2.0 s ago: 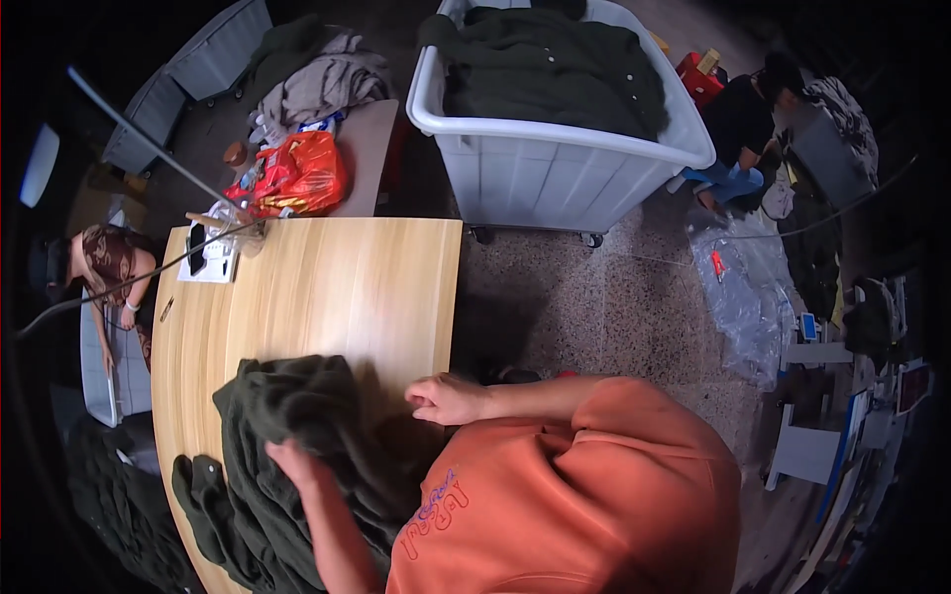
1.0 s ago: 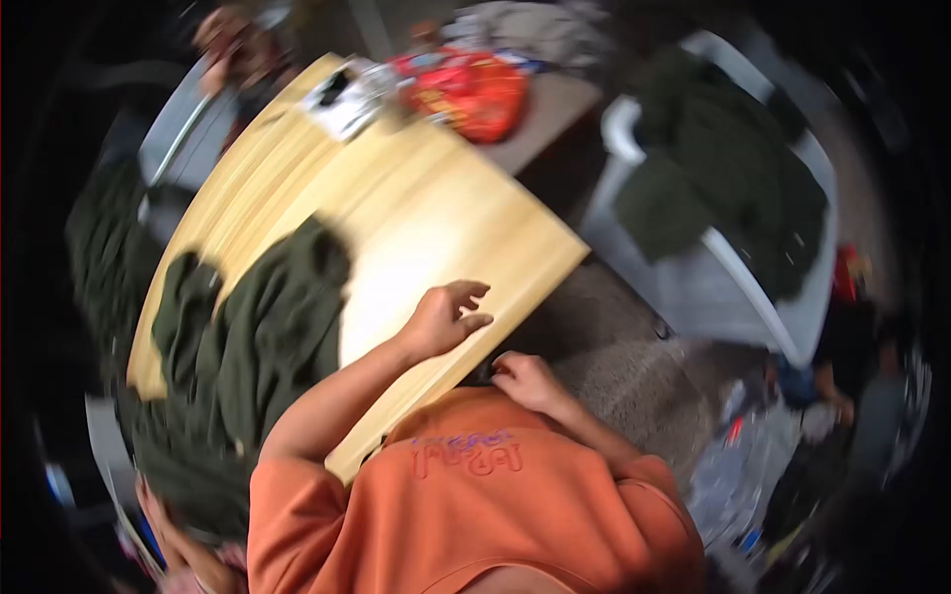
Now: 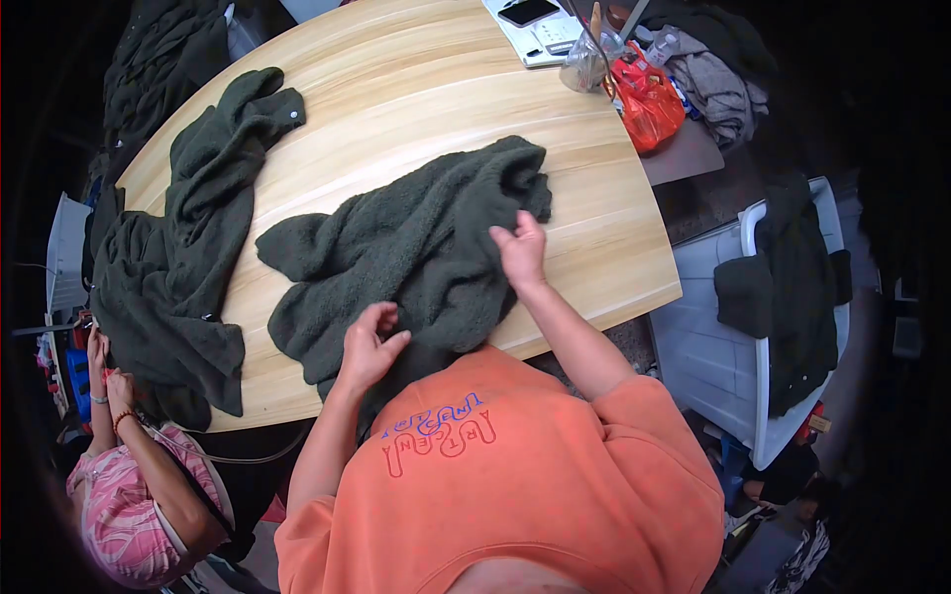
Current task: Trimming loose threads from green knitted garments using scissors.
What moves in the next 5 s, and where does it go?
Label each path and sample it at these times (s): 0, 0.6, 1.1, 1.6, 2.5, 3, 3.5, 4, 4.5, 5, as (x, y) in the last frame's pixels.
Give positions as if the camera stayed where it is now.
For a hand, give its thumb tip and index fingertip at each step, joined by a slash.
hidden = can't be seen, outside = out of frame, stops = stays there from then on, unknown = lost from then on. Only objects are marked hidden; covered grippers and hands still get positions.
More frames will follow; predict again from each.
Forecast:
dark green knitted cardigan: (416, 260) (420, 263) (386, 284) (392, 302) (359, 344) (363, 347) (374, 327) (378, 308) (375, 316) (373, 317)
left hand: (408, 333)/(401, 314) (305, 285)/(312, 265) (202, 343)/(201, 330) (235, 350)/(232, 337) (427, 342)/(432, 336) (438, 353)/(444, 345) (418, 350)/(428, 338) (400, 332)/(409, 320) (431, 319)/(435, 310) (427, 325)/(430, 322)
right hand: (489, 232)/(494, 217) (532, 212)/(555, 203) (551, 272)/(538, 260) (517, 281)/(517, 260) (469, 361)/(451, 355) (463, 351)/(450, 349) (455, 340)/(447, 331) (438, 310)/(431, 307) (460, 329)/(447, 298) (453, 314)/(452, 311)

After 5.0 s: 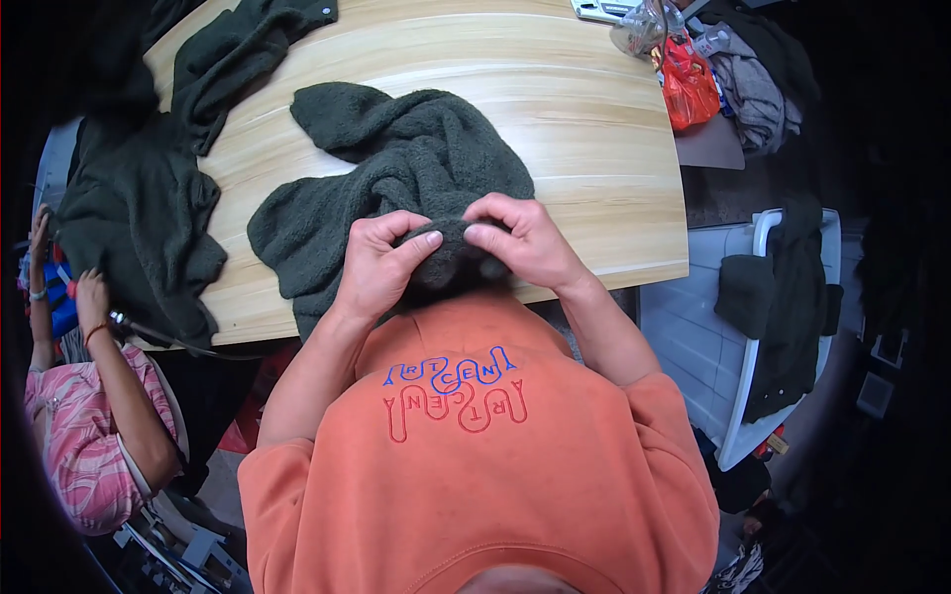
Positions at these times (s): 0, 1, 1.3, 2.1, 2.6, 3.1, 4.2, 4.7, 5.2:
dark green knitted cardigan: (398, 190) (401, 187) (404, 183) (426, 184) (405, 169) (394, 173) stops
left hand: (438, 237)/(441, 234) (455, 253)/(448, 258) (439, 228)/(446, 229) (347, 192)/(358, 187) (472, 228)/(477, 234) (463, 227)/(471, 234) (454, 241)/(459, 229) (445, 239)/(452, 231) (435, 225)/(447, 215)
right hand: (469, 229)/(467, 226) (459, 241)/(457, 239) (471, 241)/(482, 209) (542, 235)/(541, 215) (498, 255)/(490, 244) (508, 256)/(488, 237) (488, 245)/(474, 229) (489, 251)/(477, 234) (481, 218)/(465, 207)

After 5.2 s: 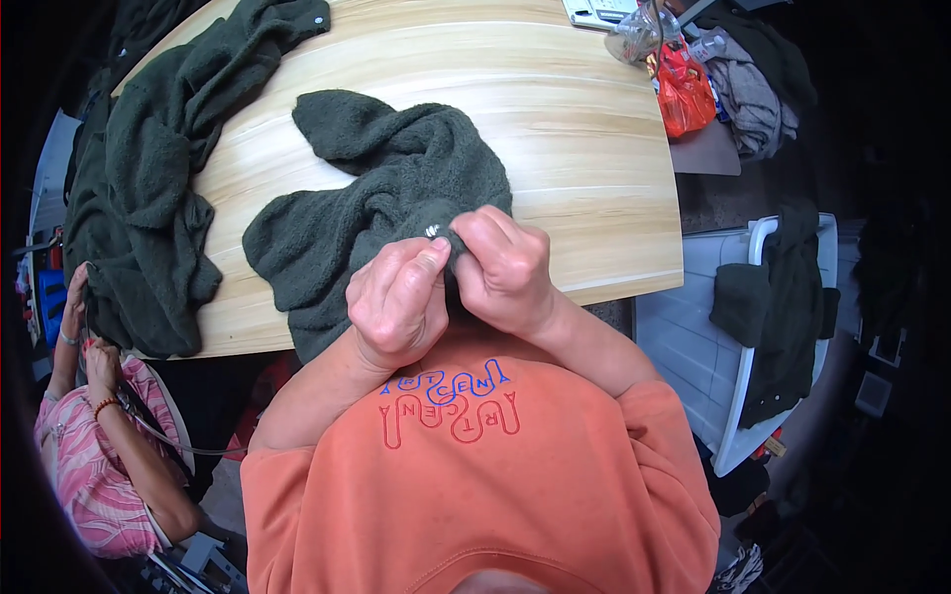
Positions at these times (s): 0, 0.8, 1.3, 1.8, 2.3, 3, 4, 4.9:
dark green knitted cardigan: (389, 193) (401, 201) (409, 198) (415, 204) (406, 201) (397, 194) (389, 197) (400, 195)
left hand: (427, 246)/(438, 238) (455, 262)/(452, 256) (402, 218)/(404, 221) (359, 211)/(362, 211) (339, 214)/(343, 214) (451, 262)/(456, 265) (438, 259)/(445, 238) (423, 265)/(433, 256)
right hand: (473, 238)/(457, 227) (463, 249)/(462, 245) (504, 239)/(511, 212) (540, 233)/(549, 231) (503, 261)/(497, 244) (468, 297)/(458, 285) (464, 266)/(453, 254) (461, 271)/(450, 256)

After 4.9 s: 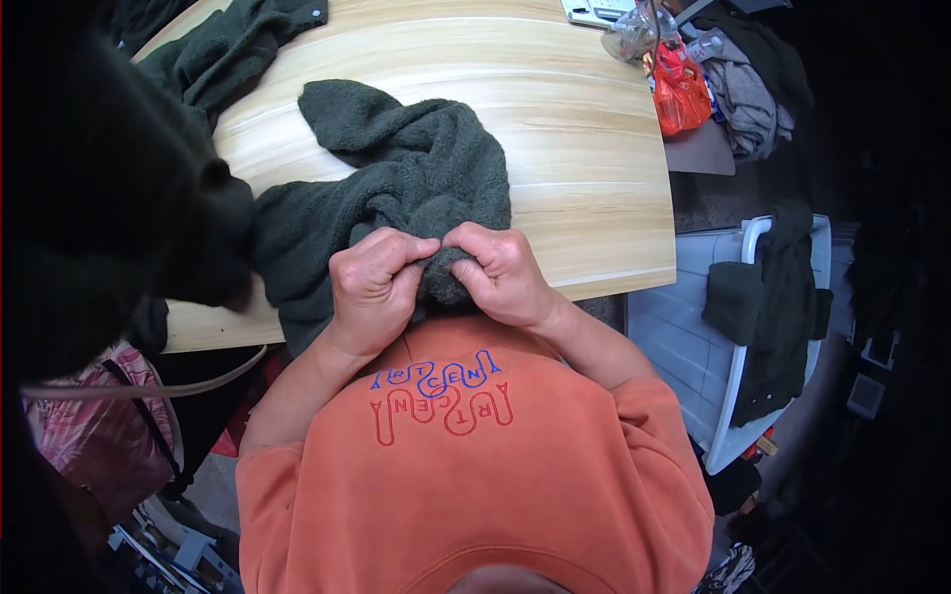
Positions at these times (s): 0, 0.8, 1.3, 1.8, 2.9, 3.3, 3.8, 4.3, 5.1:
dark green knitted cardigan: (398, 186) (423, 218) (425, 213) (431, 212) (436, 216) (438, 216) (440, 216) (451, 217) (450, 222)
left hand: (420, 255)/(431, 246) (423, 259)/(431, 255) (423, 252)/(432, 249) (409, 238)/(411, 231) (430, 238)/(430, 236) (436, 245)/(436, 245) (447, 257)/(447, 255) (459, 256)/(464, 251) (451, 323)/(447, 313)
right hand: (458, 262)/(447, 247) (465, 265)/(454, 255) (470, 269)/(462, 259) (514, 219)/(510, 199) (484, 214)/(483, 219) (469, 237)/(465, 223) (461, 259)/(460, 256) (525, 214)/(524, 200) (523, 268)/(512, 239)

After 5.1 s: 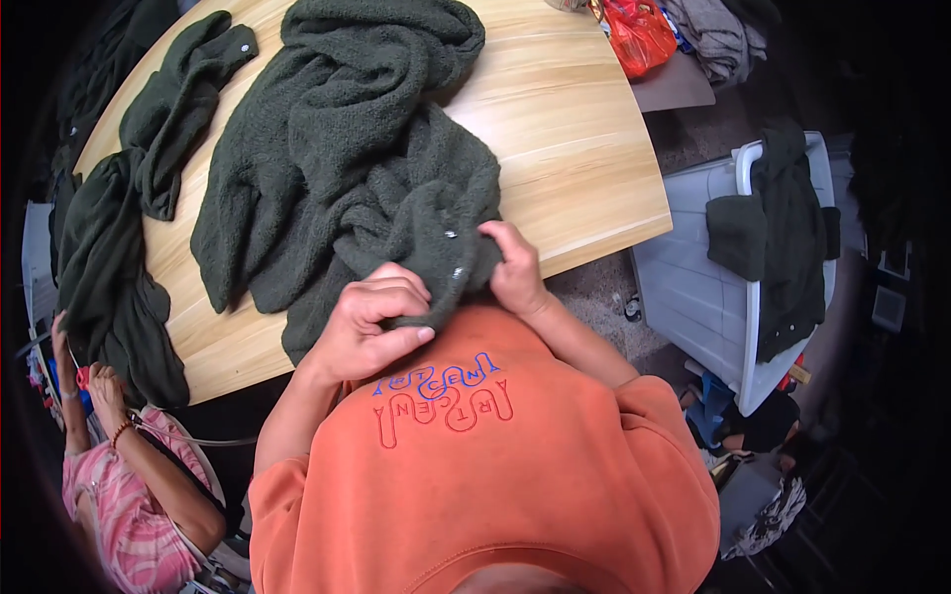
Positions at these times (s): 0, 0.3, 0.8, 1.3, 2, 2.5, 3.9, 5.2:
dark green knitted cardigan: (409, 226) (425, 231) (404, 213) (399, 216) (395, 217) (394, 217) (414, 238) (430, 205)
left hand: (427, 334)/(420, 324) (427, 321)/(420, 318) (472, 259)/(475, 263) (445, 257)/(448, 246) (431, 260)/(434, 251) (425, 250)/(436, 240) (456, 242)/(450, 253) (443, 213)/(443, 190)
right hand: (501, 250)/(482, 224) (546, 245)/(537, 220) (505, 269)/(504, 266) (469, 249)/(463, 247) (458, 257)/(454, 251) (460, 242)/(458, 242) (519, 301)/(510, 303) (447, 304)/(464, 290)

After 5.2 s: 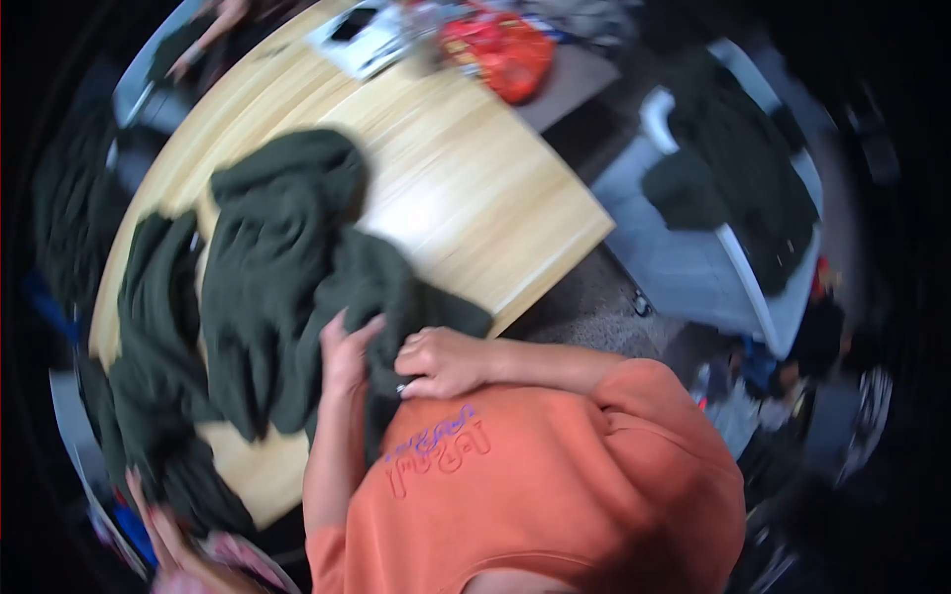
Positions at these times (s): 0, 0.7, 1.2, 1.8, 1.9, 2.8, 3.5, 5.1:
dark green knitted cardigan: (379, 312) (749, 152) (709, 158) stops
dark green knitted cardigan: (275, 252) (275, 252) (275, 252) (396, 280) (400, 281) (394, 270) (419, 251) (431, 276)
dark green knitted cardigan: (163, 431) (163, 431) (163, 431) (256, 289) (263, 267) (239, 341) stops
left hand: (380, 321)/(374, 301) (818, 305)/(850, 224) (335, 238)/(298, 213) (434, 358)/(432, 347) (387, 342)/(383, 335) (328, 332)/(313, 320) (361, 317)/(351, 315) (388, 363)/(396, 349)
right hand: (408, 395)/(419, 377) (749, 157)/(767, 156) (582, 227)/(585, 208) (371, 273)/(368, 235) (374, 301)/(363, 274) (493, 331)/(492, 330) (460, 316)/(430, 262) (408, 404)/(412, 388)

